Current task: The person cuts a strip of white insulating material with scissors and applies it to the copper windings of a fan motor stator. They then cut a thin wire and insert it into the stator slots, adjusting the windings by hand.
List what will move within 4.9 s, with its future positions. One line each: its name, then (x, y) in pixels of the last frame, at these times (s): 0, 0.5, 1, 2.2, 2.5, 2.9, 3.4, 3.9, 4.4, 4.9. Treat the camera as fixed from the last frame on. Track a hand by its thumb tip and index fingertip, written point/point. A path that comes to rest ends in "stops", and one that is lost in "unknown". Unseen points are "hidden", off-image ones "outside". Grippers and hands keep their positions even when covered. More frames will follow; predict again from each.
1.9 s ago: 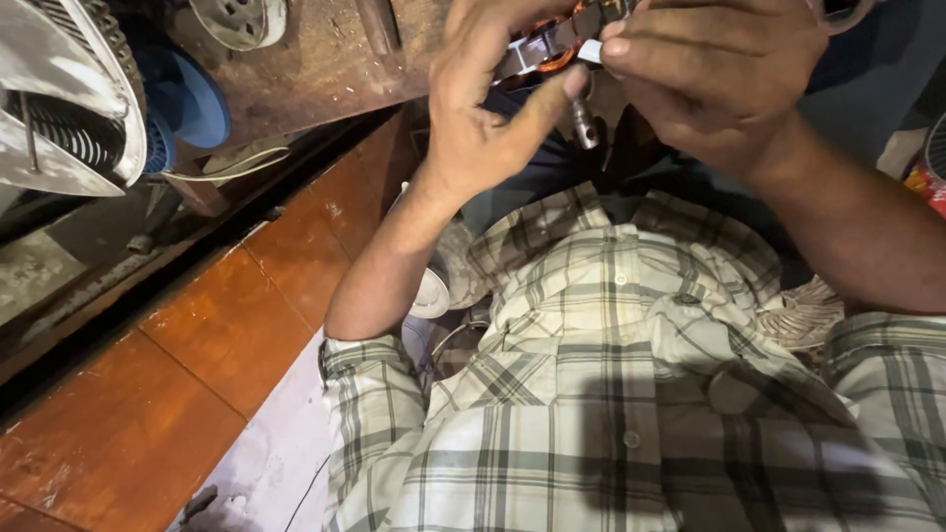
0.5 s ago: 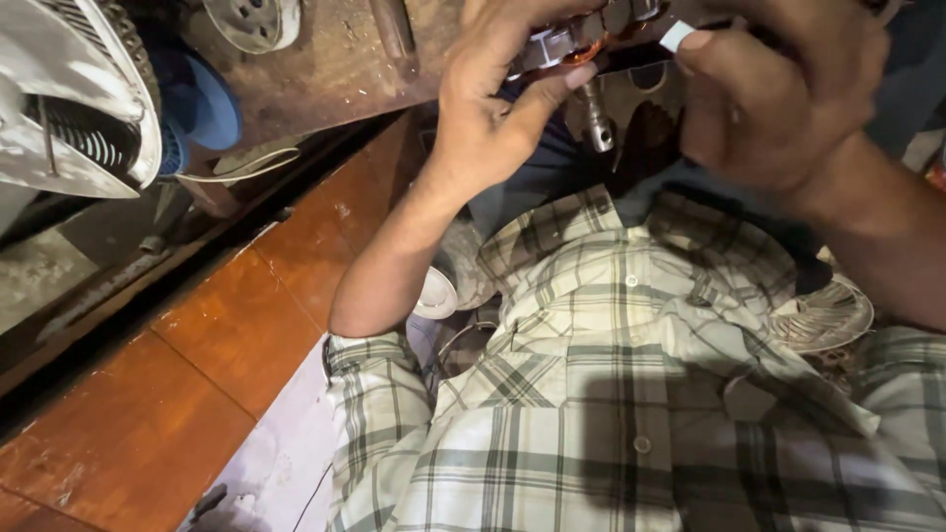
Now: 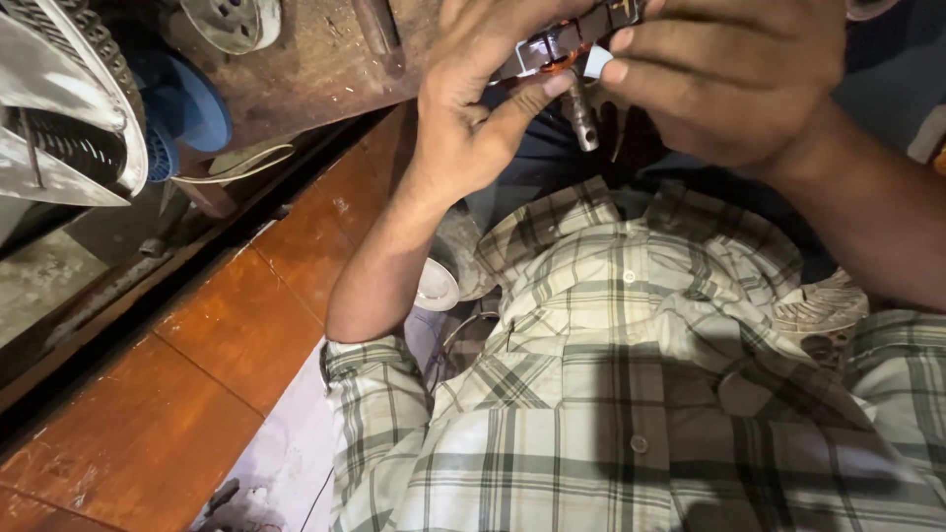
copper-wound fan stator: (569, 37) (565, 36) (565, 40) (565, 40) (582, 41) (584, 68) (591, 54) outside (564, 111) (553, 149)
small white insulation piece: (597, 62) (608, 48) (587, 57) (612, 28) (609, 38) hidden hidden hidden hidden hidden
left hand: (567, 73)/(570, 8) (567, 71)/(567, 8) (569, 74)/(563, 9) (584, 63)/(565, 3) (599, 93)/(585, 11) (608, 121)/(568, 64) (609, 136)/(565, 49) (539, 43)/outside (504, 163)/(477, 78) (548, 179)/(503, 87)
right hand: (603, 83)/(607, 68) (609, 66)/(611, 63) (602, 78)/(602, 63) (612, 67)/(596, 43) (630, 87)/(647, 15) (615, 106)/(634, 39) (616, 96)/(628, 18) (617, 40)/outside (609, 144)/(652, 58) (570, 188)/(580, 123)

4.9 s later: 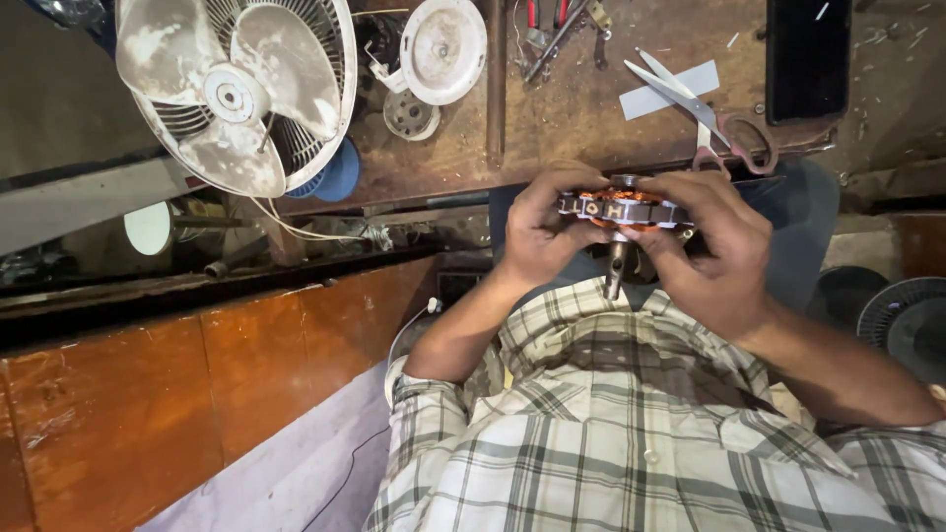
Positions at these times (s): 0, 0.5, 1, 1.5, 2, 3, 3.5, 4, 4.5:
copper-wound fan stator: (624, 210) (618, 202) (624, 154) (596, 118) (588, 125) (588, 135) stops
pink-handled scissors: (705, 115) (705, 115) (705, 115) (705, 115) (705, 115) (705, 115) (705, 115) (702, 154) (657, 275)
left hand: (610, 236)/(595, 179) (563, 205)/(582, 162) (531, 151)/(588, 129) (542, 125)/(541, 102) (626, 164)/(578, 109) (596, 274)/(593, 255) (619, 164)/(638, 191) (582, 234)/(591, 224) (570, 257)/(581, 247)
right hand: (635, 225)/(654, 182) (631, 238)/(675, 169) (648, 148)/(660, 104) (636, 121)/(644, 72) (621, 106)/(602, 96) (618, 193)/(603, 205) (616, 267)/(621, 259) (733, 204)/(772, 126) (739, 314)/(684, 266)

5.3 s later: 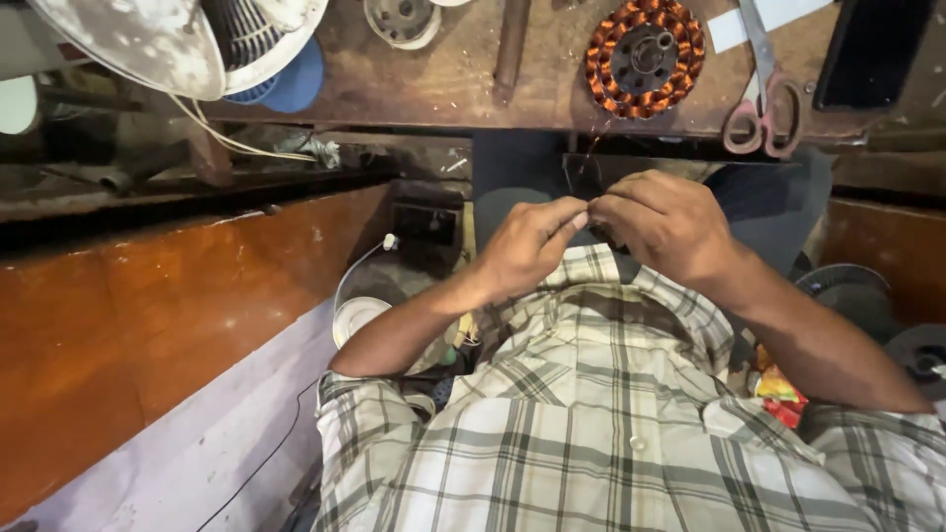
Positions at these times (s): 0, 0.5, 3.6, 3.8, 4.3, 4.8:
pink-handled scissors: (764, 77) (764, 77) (704, 65) (701, 58) (749, 67) (523, 208)
long thin cream wire sleeve: hidden hidden hidden outside outside (522, 61)
left hand: (584, 219)/(592, 210) (563, 218)/(587, 194) unknown
right hand: (613, 226)/(600, 206) (604, 210)/(613, 200) (691, 133)/(717, 108) (688, 132)/(715, 104) (737, 133)/(777, 85) (552, 280)/(531, 217)

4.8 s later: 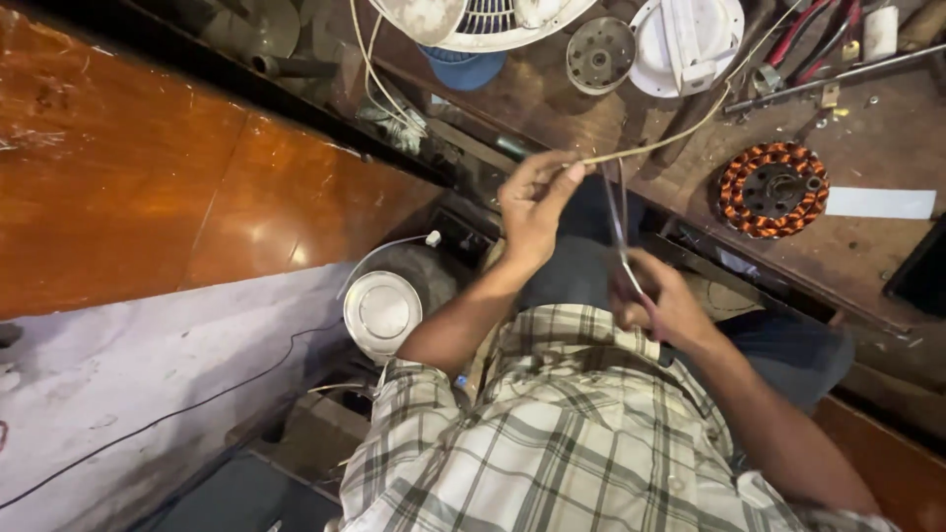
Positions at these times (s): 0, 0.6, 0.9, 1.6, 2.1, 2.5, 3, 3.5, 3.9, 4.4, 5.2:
pink-handled scissors: (622, 248) (618, 223) (640, 262) (647, 249) (647, 264) (671, 297) (675, 276) (647, 265) (701, 296) (677, 281) (927, 262)
long thin cream wire sleeve: (695, 127) (717, 154) (706, 142) (651, 175) (661, 197) (664, 198) (653, 198) (673, 208) (676, 205) (669, 198) (716, 171)
left hand: (576, 171)/(573, 155) (592, 187)/(599, 177) (586, 185)/(596, 181) (600, 211)/(606, 208) (603, 247)/(610, 245) (596, 236)/(601, 231) (612, 228)/(619, 231) (610, 238)/(610, 231) (610, 206)/(613, 201) (628, 223)/(633, 224) (723, 319)/(743, 291)
right hand: (615, 323)/(613, 262) (600, 290)/(591, 242) (618, 317)/(612, 284) (630, 296)/(642, 243) (635, 307)/(632, 260) (646, 343)/(657, 284) (658, 322)/(662, 280) (625, 322)/(628, 270) (666, 361)/(678, 311) (650, 336)/(665, 295) (854, 292)/(909, 266)

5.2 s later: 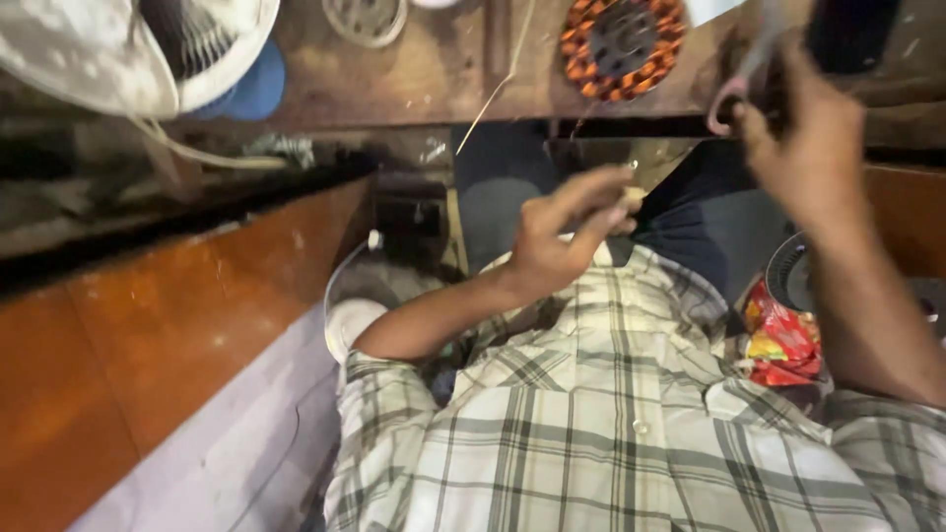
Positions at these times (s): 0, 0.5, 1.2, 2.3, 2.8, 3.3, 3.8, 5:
pink-handled scissors: (754, 62) (821, 15) stops
short cream sleeve piece: hidden hidden (638, 98) (708, 84) (709, 81) (688, 93) (690, 97) (679, 104)
left hand: (611, 209)/(615, 170) (648, 167)/(640, 125) (588, 144)/(599, 114) (643, 113)/(637, 106) (658, 118)/(653, 110) (652, 130)/(645, 90) (635, 130)/(636, 115) (640, 131)/(638, 118)
right hand: (732, 107)/(775, 47) (706, 46)/(704, 47) (635, 110)/(646, 83) (714, 83)/(709, 80) (714, 79)/(704, 78) (688, 93)/(685, 84) (682, 100)/(682, 89) (672, 106)/(674, 99)

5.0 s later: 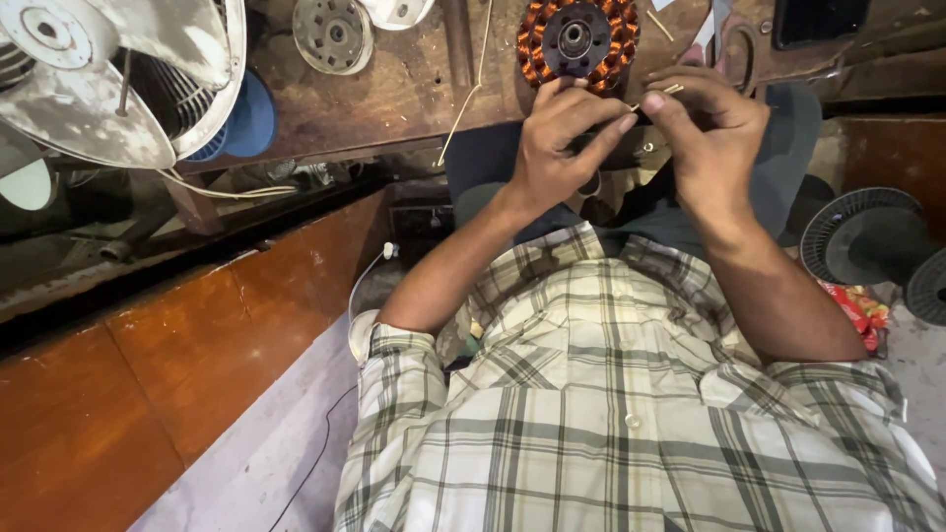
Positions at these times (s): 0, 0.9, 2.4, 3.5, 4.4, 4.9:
short cream sleeve piece: (658, 96) (643, 97) (689, 100) (657, 109) (631, 113) hidden
left hand: (623, 127)/(619, 115) (619, 116)/(617, 102) (643, 132)/(638, 121) (638, 135)/(630, 109) (616, 139)/(609, 108) (537, 124)/(530, 100)
right hand: (651, 99)/(652, 92) (635, 101)/(637, 93) (693, 101)/(687, 93) (660, 109)/(654, 100) (627, 119)/(630, 107) (662, 65)/(682, 33)

